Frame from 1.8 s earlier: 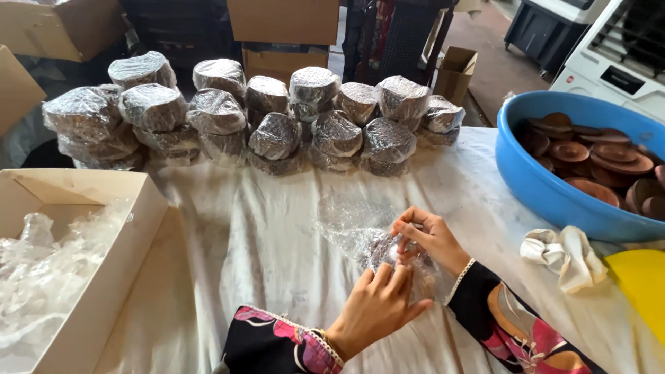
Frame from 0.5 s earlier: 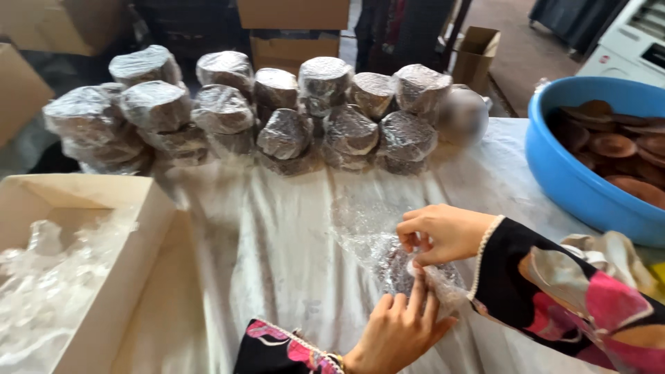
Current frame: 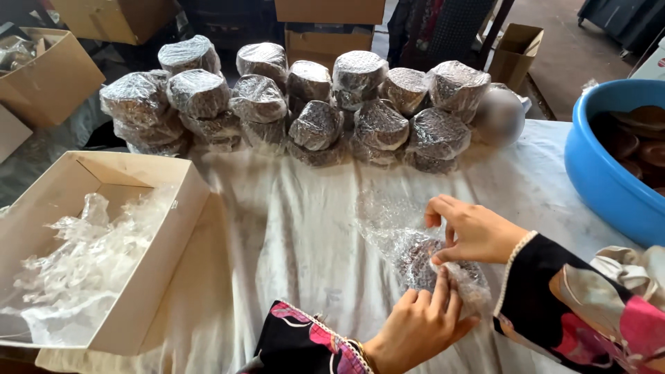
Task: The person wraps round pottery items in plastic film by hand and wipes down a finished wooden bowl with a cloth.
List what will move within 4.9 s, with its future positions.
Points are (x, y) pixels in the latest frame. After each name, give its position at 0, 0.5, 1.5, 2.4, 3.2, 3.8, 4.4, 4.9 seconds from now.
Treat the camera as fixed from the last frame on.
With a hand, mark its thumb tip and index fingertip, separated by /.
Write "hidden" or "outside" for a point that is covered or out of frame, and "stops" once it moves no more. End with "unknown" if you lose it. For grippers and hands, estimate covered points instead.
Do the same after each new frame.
round brown pottery in bubble wrap: (436, 270) (433, 268) (447, 287) (432, 268) (440, 273) (441, 268) (442, 274) (437, 275)
left hand: (473, 320)/(448, 283) (471, 319)/(448, 284) (462, 298)/(448, 283) (398, 223)/(390, 234) (428, 225)/(414, 195) (407, 215)/(388, 204) (446, 233)/(413, 201) (433, 235)/(413, 209)
right hand: (433, 267)/(430, 228) (447, 266)/(438, 254) (440, 255)/(429, 235) (448, 226)/(454, 207) (447, 227)/(461, 214) (461, 229)/(459, 216) (461, 231)/(451, 212) (449, 236)/(460, 213)

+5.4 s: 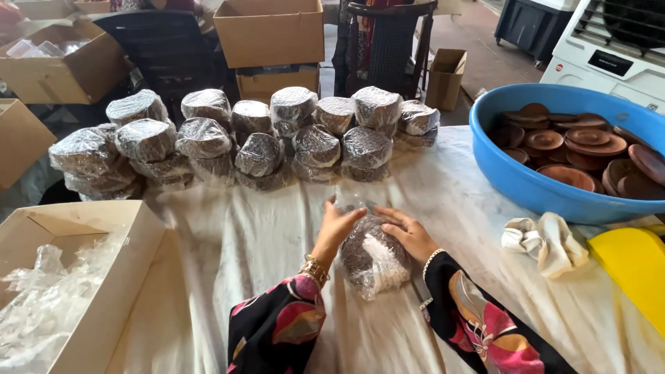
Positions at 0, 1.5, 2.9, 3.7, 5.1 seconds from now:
left hand: (365, 208)/(332, 201) (375, 212)/(357, 188) (365, 243)/(384, 221) (370, 235)/(378, 210) (381, 226)/(374, 203)
right hand: (384, 226)/(376, 209) (384, 222)/(398, 198) (388, 223)/(384, 219) stops

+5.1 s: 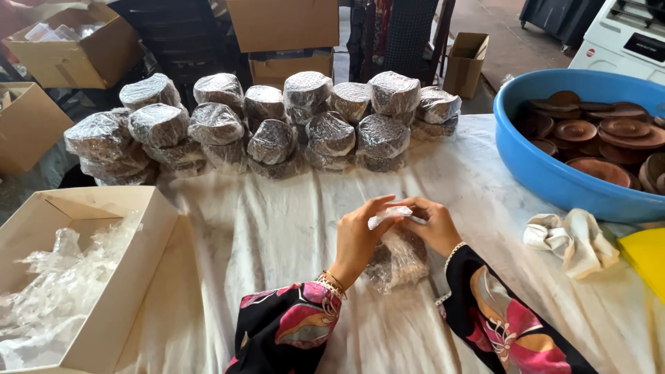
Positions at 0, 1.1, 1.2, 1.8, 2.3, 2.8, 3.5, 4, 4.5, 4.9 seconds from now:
round brown pottery in bubble wrap: (396, 257) (399, 256) (397, 256) (388, 242) (385, 238) (383, 248) (380, 252) (377, 249) stops
left hand: (397, 217)/(390, 194) (404, 256)/(403, 213) (405, 255)/(402, 216) (396, 248)/(403, 222) (392, 241)/(401, 225) (383, 246)/(390, 215) (375, 228)/(374, 210) (388, 252)/(391, 241) (392, 256)/(392, 238) (387, 252)/(386, 230)
right hand: (400, 221)/(397, 206) (415, 238)/(406, 225) (419, 238)/(406, 218) (369, 144)/(430, 30) (371, 302)/(361, 297) (401, 246)/(402, 222) (406, 248)/(394, 233) stops

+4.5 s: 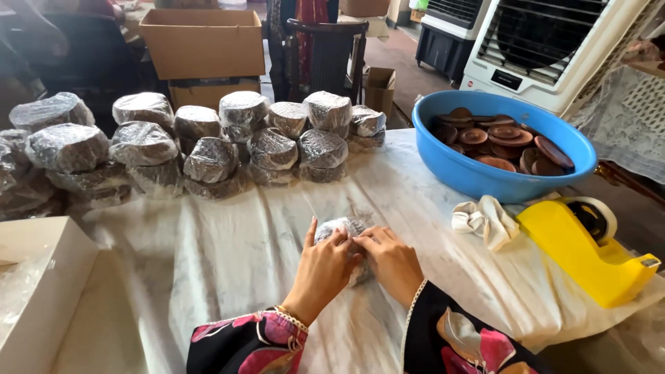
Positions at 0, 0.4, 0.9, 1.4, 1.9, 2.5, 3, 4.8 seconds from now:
strip of clear tape: hidden hidden hidden hidden hidden (622, 240) (649, 280) hidden
left hand: (357, 258)/(354, 242) (352, 255)/(348, 234) (355, 257)/(351, 234) (357, 258)/(351, 236) (351, 262)/(353, 239) (352, 258)/(348, 238) (355, 255)/(351, 235) (353, 257)/(353, 226)
right hand: (367, 249)/(357, 241) (367, 252)/(357, 239) (385, 255)/(369, 241) (631, 237)/(650, 231) (625, 242)/(648, 243) (632, 239)/(635, 229) (662, 285)/outside unknown

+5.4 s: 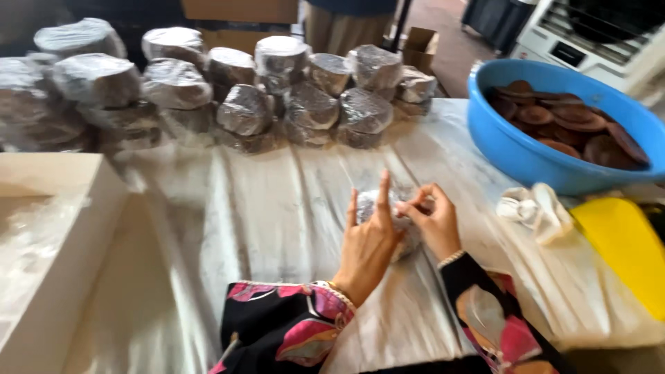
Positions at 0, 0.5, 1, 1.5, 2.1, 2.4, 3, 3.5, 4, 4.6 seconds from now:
round brown pottery in bubble wrap: (384, 222) (380, 222) (385, 222) (379, 220) (383, 223) (383, 220) (394, 229) (380, 224) (371, 188) (381, 208)
left hand: (400, 233)/(383, 184) (392, 225)/(381, 176) (399, 228)/(383, 218) (404, 236)/(386, 222) (405, 237)/(383, 221) (404, 239)/(388, 223) (400, 219)/(382, 196) (367, 207)/(350, 199) (379, 220)/(406, 203) (368, 194)/(336, 166)
right hand: (399, 206)/(414, 202) (397, 206)/(412, 204) (398, 210)/(407, 204) (398, 216)/(416, 219) (404, 221)/(417, 217) (401, 225)/(411, 219) (417, 184)/(415, 191) (399, 199)/(399, 189) (429, 177)/(398, 189) (405, 196)/(403, 186)

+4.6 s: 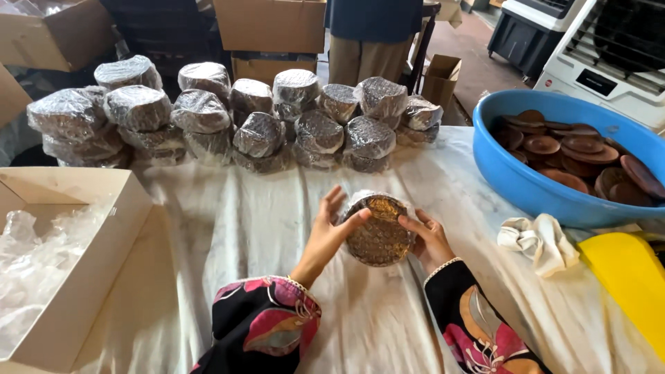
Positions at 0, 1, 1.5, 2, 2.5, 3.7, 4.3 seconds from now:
round brown pottery in bubble wrap: (378, 230) (375, 221) (322, 178) (314, 95) (312, 121) (334, 123) (334, 123)
crumpled white cloth: (537, 242) (537, 242) (537, 242) (537, 242) (537, 242) (428, 245) (416, 234)
left hand: (366, 215)/(338, 186) (358, 219)/(358, 218) (300, 183)/(306, 184) (307, 92)/(299, 108) (311, 108)/(277, 122) (423, 258)/(416, 231) (411, 250)/(408, 234)
right hand: (405, 218)/(406, 208) (404, 218)/(393, 208) (423, 212)/(411, 208) (406, 218)/(403, 210) (394, 220)/(396, 208) (446, 244)/(440, 230) (418, 239)/(414, 225)

